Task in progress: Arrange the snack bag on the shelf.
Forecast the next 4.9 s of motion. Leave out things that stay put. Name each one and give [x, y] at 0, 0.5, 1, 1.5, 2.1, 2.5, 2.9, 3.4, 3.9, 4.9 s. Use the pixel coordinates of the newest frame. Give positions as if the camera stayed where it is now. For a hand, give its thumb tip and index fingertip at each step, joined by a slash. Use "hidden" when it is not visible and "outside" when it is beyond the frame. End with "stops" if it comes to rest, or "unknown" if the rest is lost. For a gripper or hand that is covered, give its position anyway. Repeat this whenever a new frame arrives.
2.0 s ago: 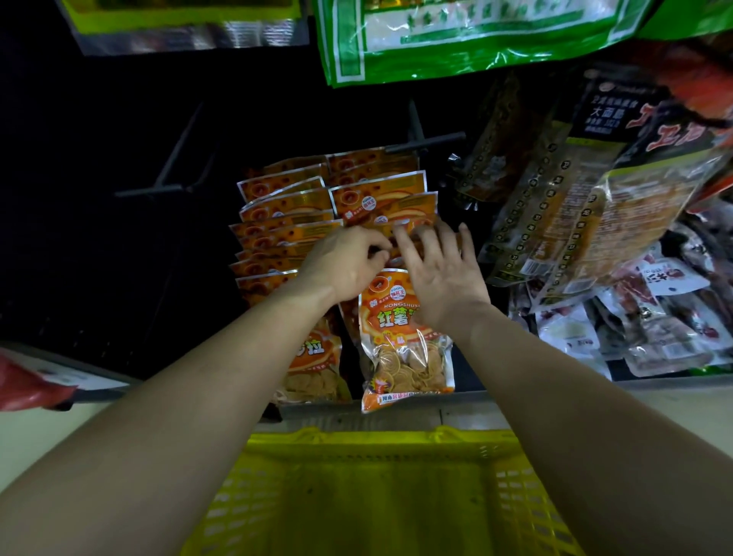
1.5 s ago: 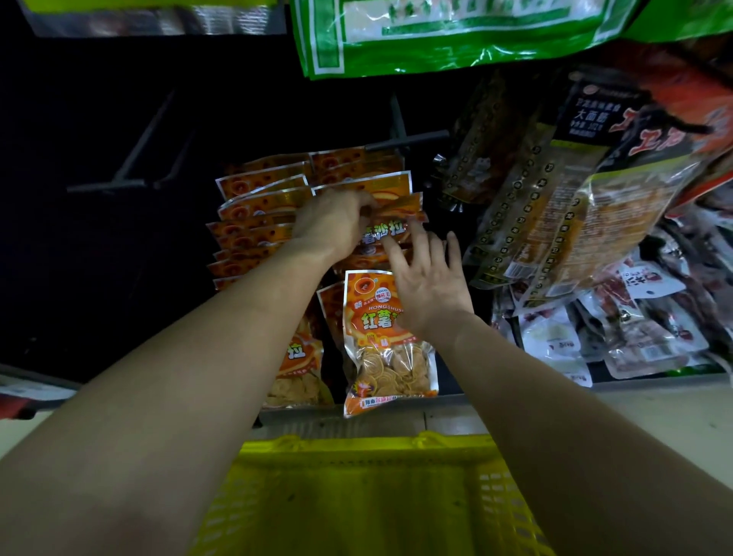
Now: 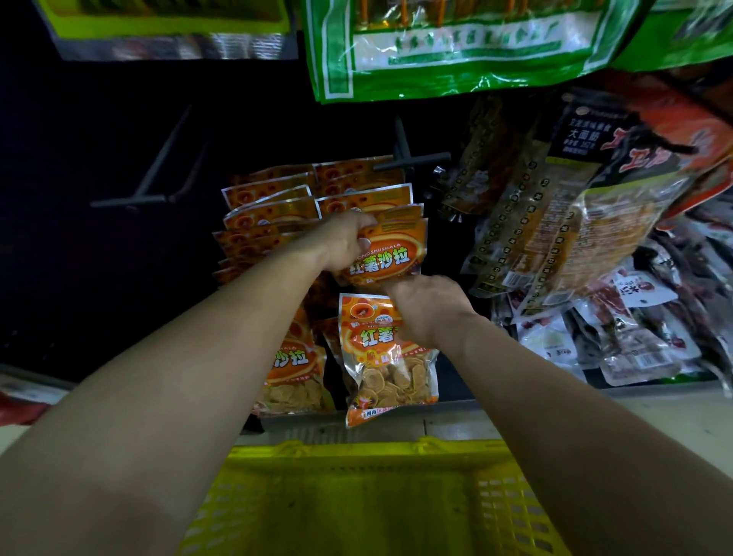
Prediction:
orange sweet potato snack bag: hidden hidden hidden hidden [412, 288] [412, 288] [412, 288] [390, 287] [390, 283] [415, 287]
left hand: [372, 239]/[378, 216] [370, 236]/[376, 217] [367, 236]/[375, 220] [356, 256]/[360, 219] [341, 337]/[338, 308] [339, 336]/[342, 314] [317, 349]/[319, 316] [335, 342]/[331, 308] [388, 380]/[399, 350] [391, 395]/[400, 364]
right hand: [399, 336]/[388, 296] [406, 339]/[396, 316] [403, 325]/[390, 293] [400, 328]/[399, 239] [397, 408]/[388, 346] [380, 406]/[386, 382] [392, 397]/[388, 386] [417, 298]/[417, 306] [420, 287]/[418, 290] [415, 307]/[416, 309]

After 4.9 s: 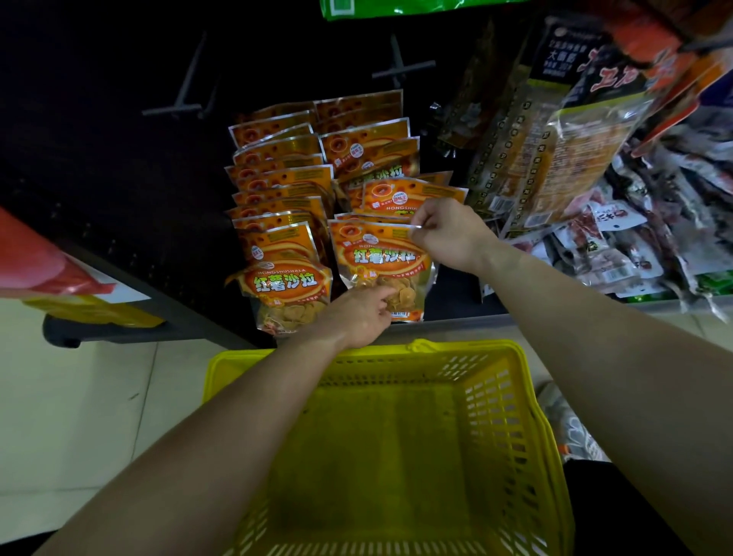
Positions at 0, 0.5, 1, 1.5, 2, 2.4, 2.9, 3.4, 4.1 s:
orange sweet potato snack bag: [384, 268] [370, 276] [371, 268] [371, 268] [379, 268] [386, 265] [388, 267] [388, 269] [382, 268]
orange sweet potato snack bag: [407, 202] [407, 202] [407, 202] [407, 202] [407, 202] [407, 202] [407, 202] [425, 196] [392, 191]
orange sweet potato snack bag: [286, 293] [286, 293] [279, 297] [287, 287] [291, 278] [292, 276] [294, 276] [300, 293] [300, 293]
left hand: [390, 309]/[397, 286] [353, 324]/[359, 321] [279, 322]/[294, 292] [298, 305]/[296, 271] [305, 303]/[300, 246] [306, 296]/[292, 242] [319, 285]/[302, 244] [376, 246]/[371, 178] [377, 234]/[368, 168]
right hand: [410, 228]/[411, 230] [395, 247]/[401, 205] [333, 304]/[322, 296] [316, 300]/[310, 269] [394, 296]/[384, 252] [398, 294]/[383, 222] [387, 290]/[392, 231] [391, 264]/[461, 204] [377, 263]/[416, 198]

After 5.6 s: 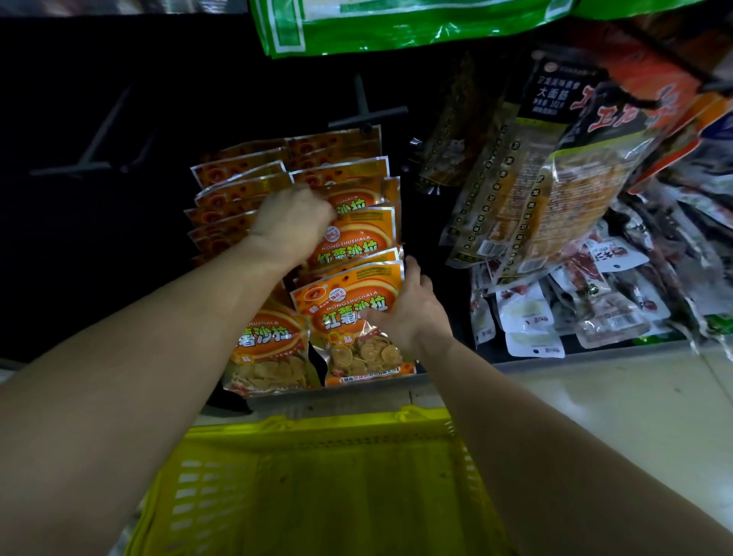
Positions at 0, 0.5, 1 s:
orange sweet potato snack bag: [356, 322] [348, 327] [347, 337]
right hand: [360, 309]/[406, 256] [371, 306]/[357, 220] [337, 318]/[338, 240]

